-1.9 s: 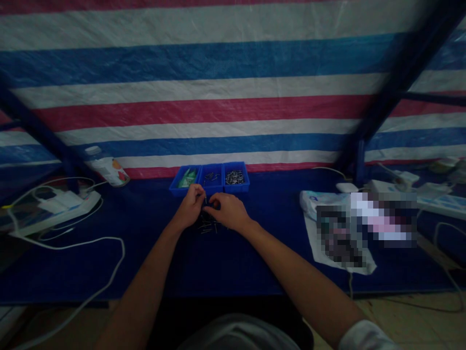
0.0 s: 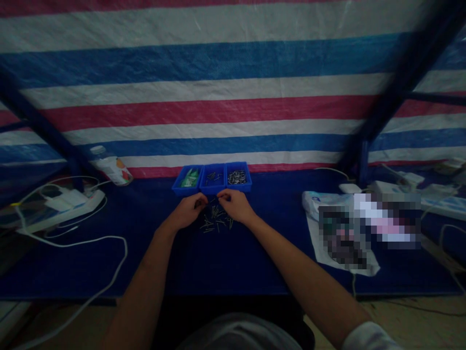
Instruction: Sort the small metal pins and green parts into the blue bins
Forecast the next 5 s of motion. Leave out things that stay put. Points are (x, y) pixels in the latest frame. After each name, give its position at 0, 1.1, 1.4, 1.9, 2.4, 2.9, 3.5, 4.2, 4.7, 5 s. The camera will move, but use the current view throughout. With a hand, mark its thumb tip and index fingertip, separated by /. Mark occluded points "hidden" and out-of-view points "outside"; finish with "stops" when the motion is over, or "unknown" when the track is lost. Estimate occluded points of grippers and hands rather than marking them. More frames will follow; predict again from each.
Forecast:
small dark metal pin: hidden (215, 207) (211, 178) hidden hidden hidden hidden hidden hidden hidden
left hand: (202, 206)/(208, 205) (200, 204)/(207, 200) (202, 199)/(205, 194) (213, 203)/(210, 191) (213, 202)/(208, 190) (211, 198)/(208, 191) (212, 196)/(211, 201) (205, 192)/(205, 196) (210, 210)/(212, 210) (209, 211)/(211, 211)
right hand: (220, 199)/(215, 196) (218, 208)/(220, 206) (214, 176)/(213, 178) (214, 205)/(205, 199) (215, 203)/(204, 195) (216, 197)/(209, 196) (214, 195)/(212, 192) (217, 201)/(212, 199) (217, 207)/(212, 208) (217, 208)/(214, 208)

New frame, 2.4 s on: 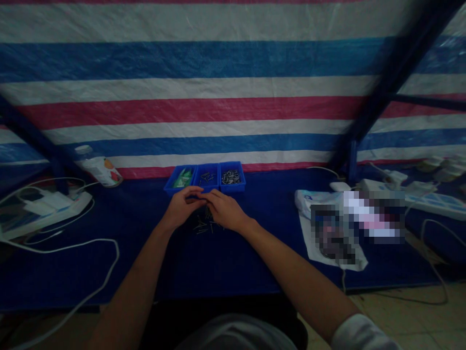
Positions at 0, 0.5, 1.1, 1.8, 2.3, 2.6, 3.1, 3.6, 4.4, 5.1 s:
left hand: (207, 202)/(202, 190) (205, 198)/(201, 191) (205, 196)/(205, 202) (198, 192)/(198, 196) (204, 210)/(206, 211) (203, 211)/(205, 212) (203, 211)/(205, 212) (203, 202)/(204, 204) (195, 192)/(196, 195) (205, 198)/(205, 203)
right hand: (209, 203)/(198, 195) (210, 198)/(203, 196) (208, 195)/(205, 193) (211, 201)/(206, 199) (211, 208)/(206, 208) (212, 208)/(208, 209) (210, 205)/(208, 208) (209, 198)/(202, 199) (210, 193)/(214, 204) (207, 201)/(201, 198)

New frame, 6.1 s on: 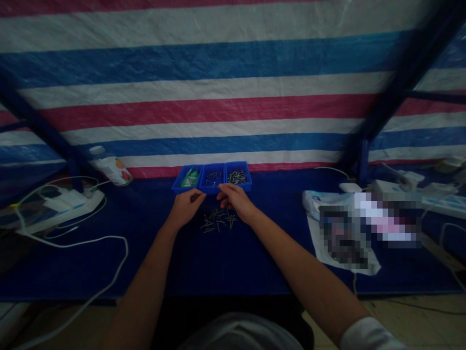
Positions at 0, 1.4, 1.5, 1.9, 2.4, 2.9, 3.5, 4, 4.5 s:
left hand: (206, 194)/(205, 198) (211, 208)/(211, 210) (210, 208)/(210, 209) (212, 209)/(212, 209) (210, 206)/(211, 209) (211, 206)/(211, 210) (210, 200)/(211, 204) (210, 197)/(209, 201) (202, 192)/(201, 197)
right hand: (218, 186)/(217, 192) (219, 204)/(216, 207) (219, 203)/(216, 207) (219, 205)/(218, 206) (218, 205)/(217, 207) (217, 204)/(217, 206) (218, 200)/(214, 200) (214, 198)/(206, 194) (212, 190)/(215, 200)

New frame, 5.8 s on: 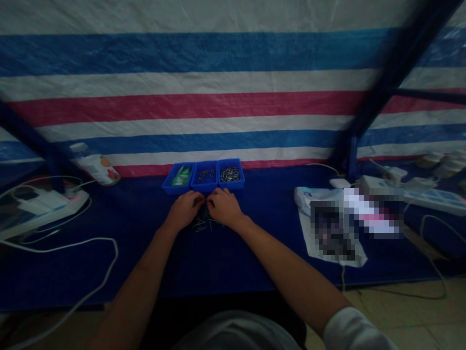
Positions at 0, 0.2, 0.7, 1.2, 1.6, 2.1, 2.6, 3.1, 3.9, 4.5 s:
small dark metal pin: hidden hidden hidden hidden hidden hidden hidden hidden (204, 193) (211, 181)
left hand: (202, 201)/(204, 202) (201, 199)/(202, 202) (201, 200)/(204, 202) (205, 199)/(207, 202) (205, 205)/(207, 206) (203, 203)/(204, 204) (205, 206)/(206, 207) (205, 206)/(207, 205) (202, 195)/(202, 195) (194, 189)/(195, 191)
right hand: (209, 201)/(207, 203) (209, 201)/(207, 199) (209, 200)/(207, 196) (212, 200)/(205, 196) (210, 201)/(209, 203) (212, 204)/(206, 203) (214, 202)/(212, 205) (212, 200)/(210, 203) (205, 192)/(204, 195) (211, 181)/(211, 186)

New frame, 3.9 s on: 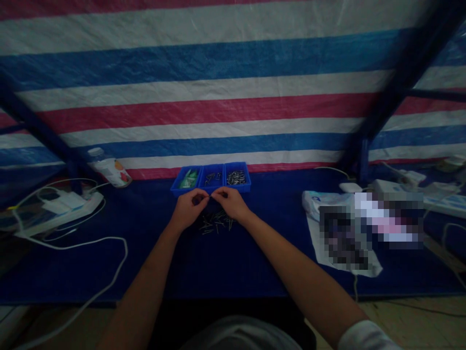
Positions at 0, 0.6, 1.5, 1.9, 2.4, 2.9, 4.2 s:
small dark metal pin: (210, 195) (218, 184) hidden hidden hidden hidden hidden
left hand: (209, 198)/(209, 197) (201, 191)/(201, 194) (208, 204)/(209, 202) (206, 196)/(203, 194) (199, 207)/(202, 205) (195, 205)/(199, 205) (206, 199)/(202, 198)
right hand: (212, 195)/(211, 197) (217, 184)/(217, 188) (210, 199)/(216, 209) (213, 196)/(216, 204) (211, 202)/(209, 204) (208, 213)/(206, 213) (207, 196)/(211, 205)

